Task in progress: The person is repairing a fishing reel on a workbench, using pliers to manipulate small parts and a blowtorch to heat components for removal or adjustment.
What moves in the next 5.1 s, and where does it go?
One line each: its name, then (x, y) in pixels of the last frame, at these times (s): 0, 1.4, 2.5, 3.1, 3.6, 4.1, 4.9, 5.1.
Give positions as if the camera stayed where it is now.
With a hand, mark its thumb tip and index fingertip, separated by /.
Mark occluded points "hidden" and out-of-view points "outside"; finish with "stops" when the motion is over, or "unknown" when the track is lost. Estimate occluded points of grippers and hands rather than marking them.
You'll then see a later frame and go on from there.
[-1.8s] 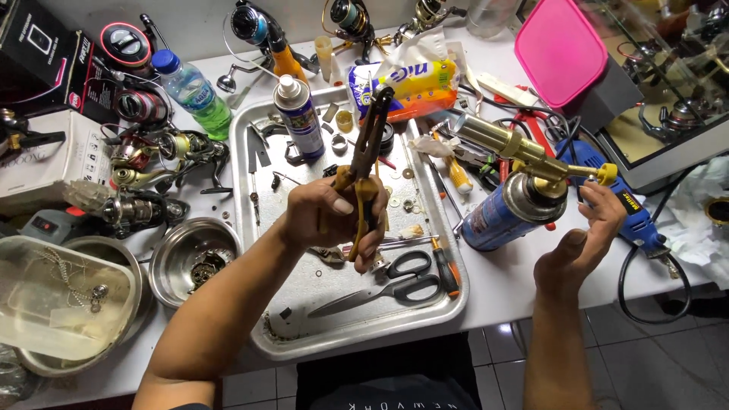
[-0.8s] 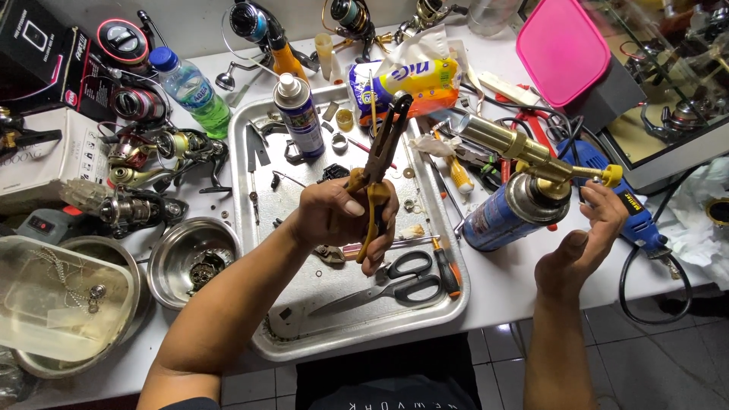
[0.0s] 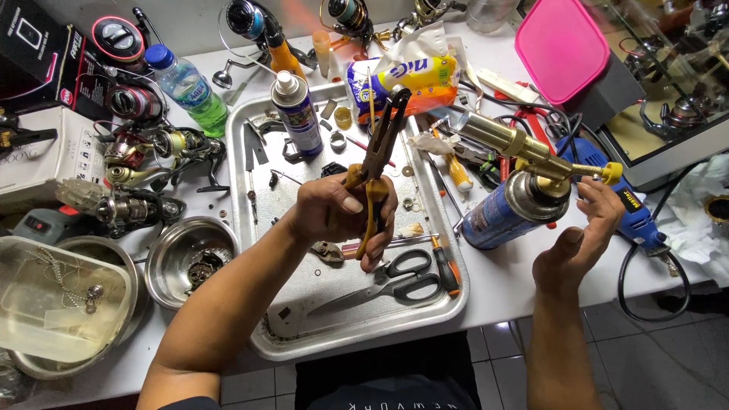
yellow-handled long-nose pliers: (371, 177) (258, 208) (290, 220) (317, 239) (316, 246) (297, 293) (272, 285) (276, 286)
blowtorch with blue gas canister: (519, 204) (513, 204) (549, 32) (522, 40) (506, 44) (503, 66) hidden hidden
small round metal reel part: (403, 93) (247, 132) (342, 183) (379, 219) (380, 225) (361, 271) (323, 256) (321, 261)
left hand: (352, 212)/(380, 217) (253, 249)/(284, 246) (286, 244)/(292, 213) (304, 258)/(311, 222) (303, 272)/(313, 243) (279, 315)/(280, 293) (256, 302)/(253, 295) (257, 301)/(246, 311)
right hand: (578, 233)/(583, 189) (604, 184)/(599, 170) (560, 30)/outside unknown

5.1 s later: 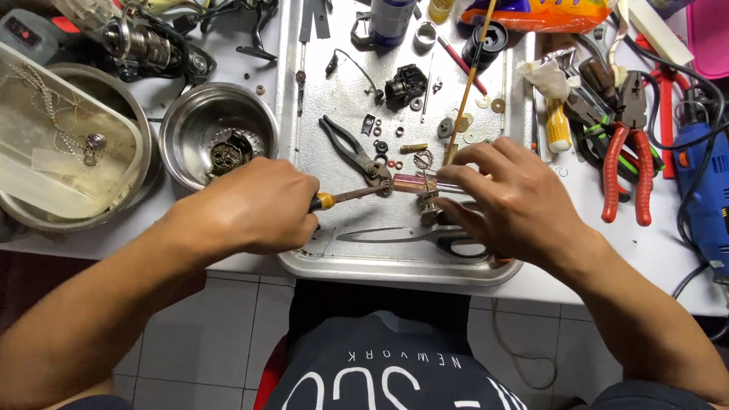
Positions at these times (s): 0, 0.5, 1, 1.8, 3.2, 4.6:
yellow-handled long-nose pliers: (323, 200) (333, 195) (330, 191) (327, 197) (327, 195) (427, 139)
left hand: (301, 212)/(284, 219) (317, 205)/(294, 218) (306, 202)/(283, 219) (305, 220)/(302, 185) (298, 211)/(298, 187) (436, 164)/(430, 178)
right hand: (435, 203)/(443, 173) (461, 194)/(476, 170) (464, 199)/(476, 170) (444, 197)/(454, 171) (458, 197)/(469, 172) (436, 196)/(442, 160)

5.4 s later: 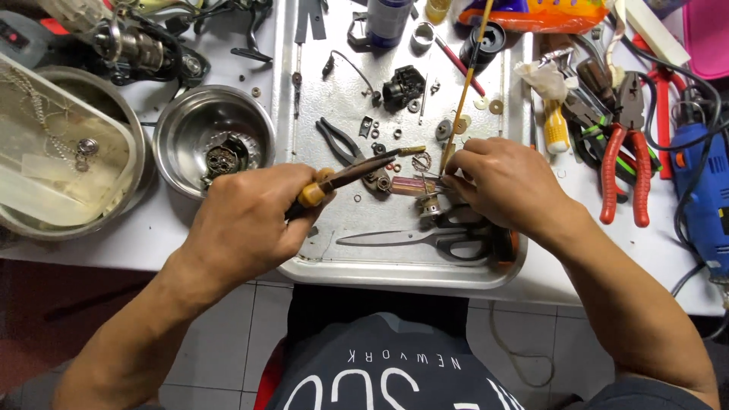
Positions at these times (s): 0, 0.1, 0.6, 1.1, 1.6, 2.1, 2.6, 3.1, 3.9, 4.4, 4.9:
yellow-handled long-nose pliers: (318, 190) (312, 193) (317, 222) (324, 218) (328, 213) (330, 212) (328, 213) (330, 212) (327, 215) (326, 218) (342, 235)
thin metal tweezers: (435, 178) (433, 176) (452, 167) (419, 159) (395, 178) (392, 178) (391, 178) (392, 177) hidden hidden hidden
left hand: (315, 203)/(308, 196) (307, 208)/(294, 202) (303, 237)/(294, 225) (302, 214)/(297, 234) (294, 213)/(300, 232) (299, 214)/(307, 229) (297, 217)/(304, 232) (301, 216)/(306, 232) (297, 220)/(303, 237) (296, 223)/(302, 239) (316, 231)/(318, 243)
right hand: (447, 179)/(450, 170) (445, 177)/(451, 171) (459, 169)/(462, 164) (419, 168)/(422, 161) (396, 183)/(418, 186) (393, 181)/(415, 186) (392, 184)/(412, 186) (393, 186)/(414, 185) (400, 181)/(408, 185) (396, 177)/(411, 183) (409, 176)/(430, 178)

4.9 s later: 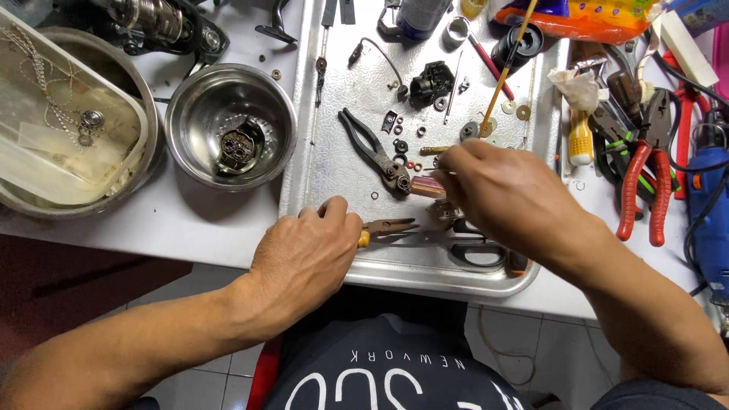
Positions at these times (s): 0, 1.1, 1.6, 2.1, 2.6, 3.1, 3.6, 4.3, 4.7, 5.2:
yellow-handled long-nose pliers: (360, 233) (363, 238) (363, 238) (363, 238) (363, 238) (355, 233) (354, 234) (440, 168) (435, 171) (434, 179)
black-handled cutting pliers: (379, 158) (390, 165) (384, 165) (384, 163) (405, 175) stops
left hand: (334, 228)/(335, 239) (377, 151)/(370, 153) (375, 152)/(371, 153) (371, 157)/(367, 155) (359, 282)/(350, 227) (346, 261)/(334, 231) (346, 262)/(333, 237) (445, 184)/(449, 127) (439, 194)/(444, 113) (469, 207)/(468, 116)
right hand: (437, 178)/(457, 182) (447, 194)/(448, 181) (431, 191)/(430, 181) (445, 214)/(444, 199) (452, 251)/(461, 234) (440, 235)/(448, 214) (429, 235)/(429, 204) (423, 184)/(422, 150) (433, 189)/(422, 144) (481, 175)/(488, 121)

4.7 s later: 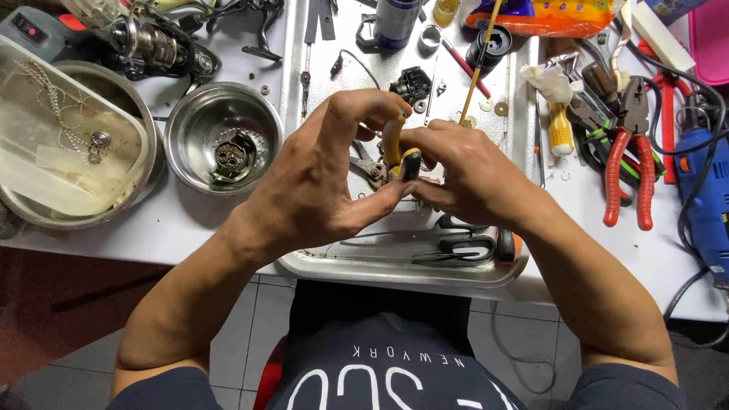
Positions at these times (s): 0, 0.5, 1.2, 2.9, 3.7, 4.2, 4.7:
yellow-handled long-nose pliers: (399, 163) (399, 171) (402, 177) (409, 190) (405, 188) (404, 185) (396, 173)
red-handled combination pliers: (631, 142) (631, 142) (652, 129) (472, 185) (472, 181) (492, 180) (532, 176)
left hand: (405, 184)/(394, 107) (432, 194)/(421, 109) (436, 206)/(423, 110) (431, 212)/(436, 130) (431, 209)/(436, 127) (428, 209)/(431, 129) (418, 201)/(418, 120)
right hand: (413, 186)/(398, 144) (455, 169)/(455, 117) (621, 165)/(677, 119) (493, 197)/(479, 142) (513, 178)/(493, 136) (506, 182)/(492, 128) (535, 175)/(530, 121)

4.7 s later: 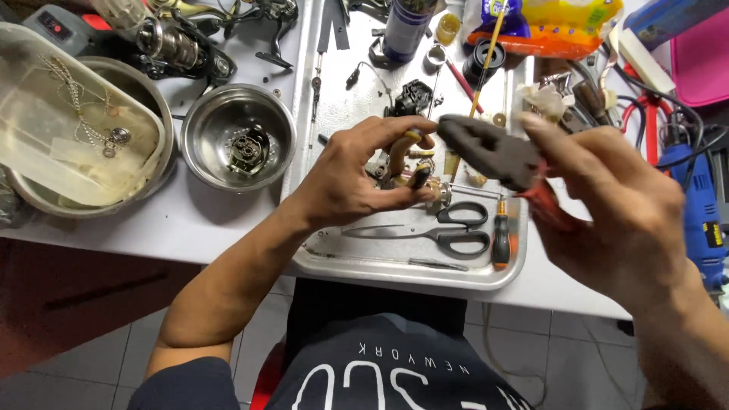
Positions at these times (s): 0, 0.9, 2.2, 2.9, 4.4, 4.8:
yellow-handled long-nose pliers: (406, 173) (341, 136) (340, 151) (341, 134) stops
red-handled combination pliers: (533, 177) (490, 197) (474, 190) (480, 183) (501, 209) (488, 187)
small round metal reel part: hidden hidden (406, 175) (399, 180) (421, 234) (406, 202)
left hand: (427, 200)/(428, 125) (346, 88)/(362, 76) (360, 119)/(376, 117) (371, 122)/(374, 118) (367, 134)/(376, 125) (363, 124)/(373, 120)
right hand: (536, 177)/(533, 126) (502, 220)/(498, 167) (514, 217)/(471, 176) (498, 183)/(472, 146) (564, 171)/(518, 177) (501, 165)/(493, 153)

